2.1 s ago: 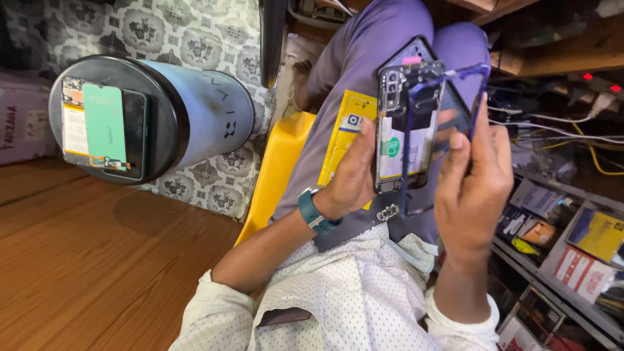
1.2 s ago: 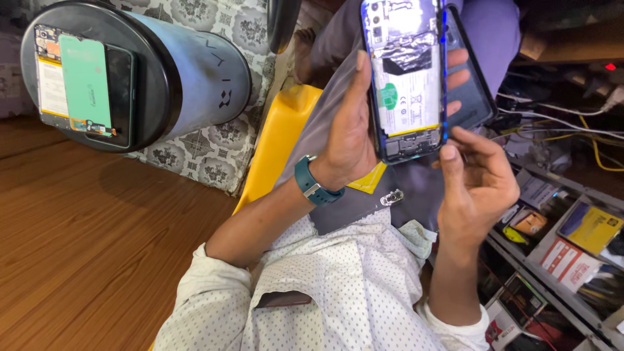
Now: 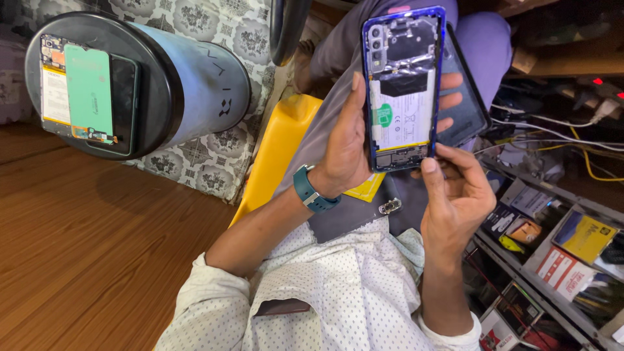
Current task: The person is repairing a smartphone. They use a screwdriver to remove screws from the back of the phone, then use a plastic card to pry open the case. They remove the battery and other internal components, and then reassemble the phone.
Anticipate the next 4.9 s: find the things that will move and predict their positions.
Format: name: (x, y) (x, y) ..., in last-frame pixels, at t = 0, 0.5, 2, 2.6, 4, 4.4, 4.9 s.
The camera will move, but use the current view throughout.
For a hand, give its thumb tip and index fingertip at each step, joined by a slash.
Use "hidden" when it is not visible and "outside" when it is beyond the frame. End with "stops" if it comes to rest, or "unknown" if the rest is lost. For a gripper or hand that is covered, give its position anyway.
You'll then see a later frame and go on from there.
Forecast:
opened smartphone body: (402, 91) (400, 92) (394, 93) (425, 83) (396, 80) (399, 86) (407, 90)
blue phone mid-frame: (403, 90) (402, 91) (395, 92) (433, 82) (401, 79) (404, 86) (399, 100)
dark blue phone back cover: (351, 216) (351, 216) (351, 216) (351, 216) (465, 241) (400, 209) (407, 205)
left hand: (353, 72)/(433, 72) (352, 72)/(432, 79) (348, 76)/(418, 69) (396, 69)/(452, 74) (348, 54)/(420, 51) (348, 61)/(423, 58) (346, 68)/(425, 72)
right hand: (428, 161)/(437, 147) (422, 165)/(433, 151) (421, 157)/(429, 146) (465, 145)/(474, 138) (485, 218)/(496, 197) (396, 181)/(402, 174) (467, 142)/(477, 131)

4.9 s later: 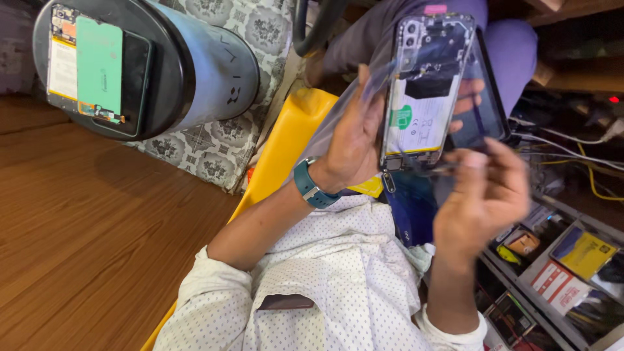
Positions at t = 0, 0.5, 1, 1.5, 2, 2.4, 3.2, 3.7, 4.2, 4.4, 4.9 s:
opened smartphone body: (426, 93) (436, 144) (439, 133) (431, 130) (410, 88) (414, 106) (418, 147) (414, 151) stops
blue phone mid-frame: (414, 102) (440, 143) (439, 133) (431, 130) (410, 88) (412, 108) (418, 147) (414, 151) (419, 154) (414, 157) (418, 149)
left hand: (366, 65)/(446, 76) (422, 122)/(462, 129) (418, 126)/(453, 112) (412, 113)/(451, 111) (377, 74)/(425, 59) (396, 98)/(413, 63) (398, 150)/(414, 136) (400, 156)/(419, 139) (398, 165)/(412, 148) (401, 167)/(411, 147) (384, 151)/(396, 129)
right hand: (481, 150)/(492, 141) (476, 79)/(489, 60) (510, 82)/(499, 76) (504, 78)/(489, 71) (421, 175)/(459, 160) (444, 168)/(440, 155) (433, 175)/(470, 137) (419, 153)/(429, 141) (428, 156)/(440, 143) (428, 165)/(448, 141) (446, 161)/(460, 138)

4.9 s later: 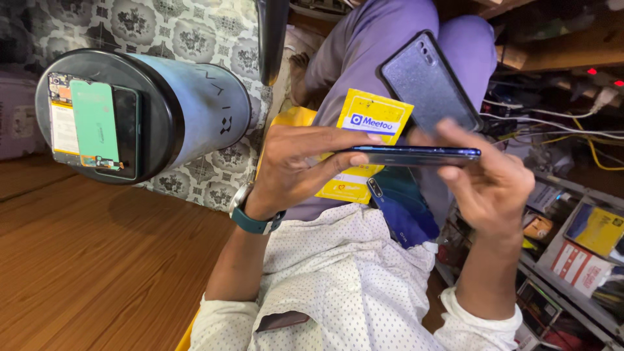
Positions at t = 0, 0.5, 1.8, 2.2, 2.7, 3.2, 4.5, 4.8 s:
opened smartphone body: (400, 155) (391, 166) (380, 132) (379, 134) (383, 130) (380, 130) (355, 109) (357, 108)
blue phone mid-frame: (400, 151) (391, 164) (390, 131) (390, 132) (401, 127) (396, 114) (367, 104) (372, 104)
left hand: (365, 159)/(372, 136) (376, 177)/(377, 157) (375, 127)/(355, 72) (378, 129)/(349, 65) (385, 126)/(342, 59) (385, 125)/(337, 64) (347, 98)/(324, 54) (373, 122)/(321, 49)
right hand: (431, 159)/(441, 135) (403, 172)/(408, 154) (385, 159)/(405, 133) (385, 161)/(406, 137) (388, 129)/(404, 112) (397, 121)/(408, 109) (403, 177)/(408, 146) (398, 179)/(433, 146)

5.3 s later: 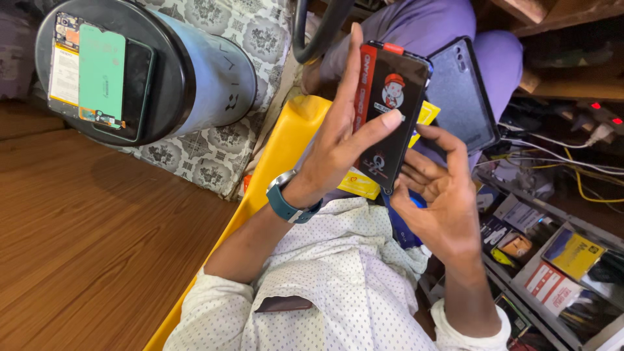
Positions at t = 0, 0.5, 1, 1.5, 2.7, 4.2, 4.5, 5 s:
opened smartphone body: (388, 115) (384, 119) (379, 123) (379, 123) (354, 112) (412, 150) (409, 151) (400, 147)
blue phone mid-frame: (409, 119) (410, 122) (403, 124) (405, 123) (354, 105) (412, 150) (409, 151) (400, 147)
yellow Meetoo packet: (375, 166) (375, 166) (375, 166) (375, 166) (375, 166) (413, 159) (405, 158) (398, 154)
left hand: (395, 123)/(347, 36) (403, 138)/(344, 44) (401, 144)/(344, 49) (402, 141)/(342, 48) (306, 119)/(301, 98) (397, 161)/(418, 129) (397, 160)/(404, 144) (401, 160)/(401, 140)
right hand: (391, 183)/(424, 130) (402, 170)/(415, 133) (402, 157)/(431, 117) (406, 150)/(444, 130) (408, 132)/(421, 87) (419, 156)/(430, 147) (422, 152)/(428, 149) (413, 151)/(416, 143)

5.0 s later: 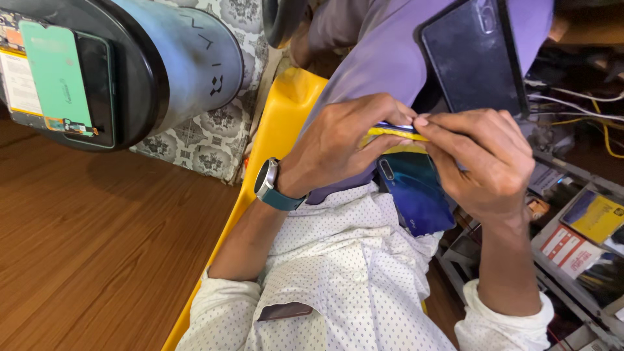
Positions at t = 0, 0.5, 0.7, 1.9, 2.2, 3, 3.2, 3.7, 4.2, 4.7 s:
opened smartphone body: (405, 128) (424, 139) (435, 136) (440, 159) (426, 147) (413, 122) (450, 154) (421, 123) (438, 130) (437, 135)
blue phone mid-frame: (405, 128) (424, 139) (435, 136) (440, 158) (426, 146) (411, 114) (450, 152) (416, 120) (438, 129) (438, 134)
yellow Meetoo packet: (402, 139) (429, 150) (435, 152) (439, 172) (412, 160) (408, 153) (443, 172) (418, 143) (431, 150) (437, 154)
left hand: (406, 141)/(405, 120) (403, 150)/(414, 123) (401, 146)/(426, 122) (408, 178)/(432, 126) (393, 160)/(418, 124) (387, 149)/(392, 87) (411, 161)/(431, 131) (385, 135)/(398, 109) (392, 132)/(405, 110) (419, 146)/(429, 124)
right hand: (419, 130)/(422, 122) (448, 139)/(462, 124) (454, 144)/(470, 121) (456, 166)/(490, 131) (444, 147)/(467, 125) (437, 150)/(446, 118) (463, 164)/(473, 136) (426, 132)/(437, 120) (446, 144)/(472, 121) (456, 148)/(478, 133)

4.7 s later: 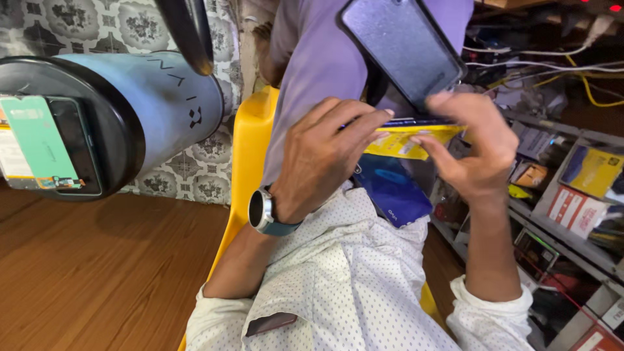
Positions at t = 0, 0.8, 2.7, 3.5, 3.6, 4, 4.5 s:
opened smartphone body: (400, 123) (413, 121) (373, 113) (376, 108) stops
yellow Meetoo packet: (402, 141) (395, 157) (350, 152) stops
small white packet with SIM tray: hidden hidden outside (385, 115) (384, 115) (379, 116) (379, 124)
left hand: (382, 137)/(385, 114) (358, 154)/(365, 121) (346, 133)/(351, 103) (376, 129)/(383, 102) (375, 126)/(377, 110) (373, 116)/(377, 116) (373, 121)/(378, 119)
right hand: (424, 131)/(440, 113) (450, 146)/(489, 101) outside (399, 108)/(407, 97) (393, 116)/(400, 109) (390, 122)/(392, 118) (393, 132)/(387, 126)

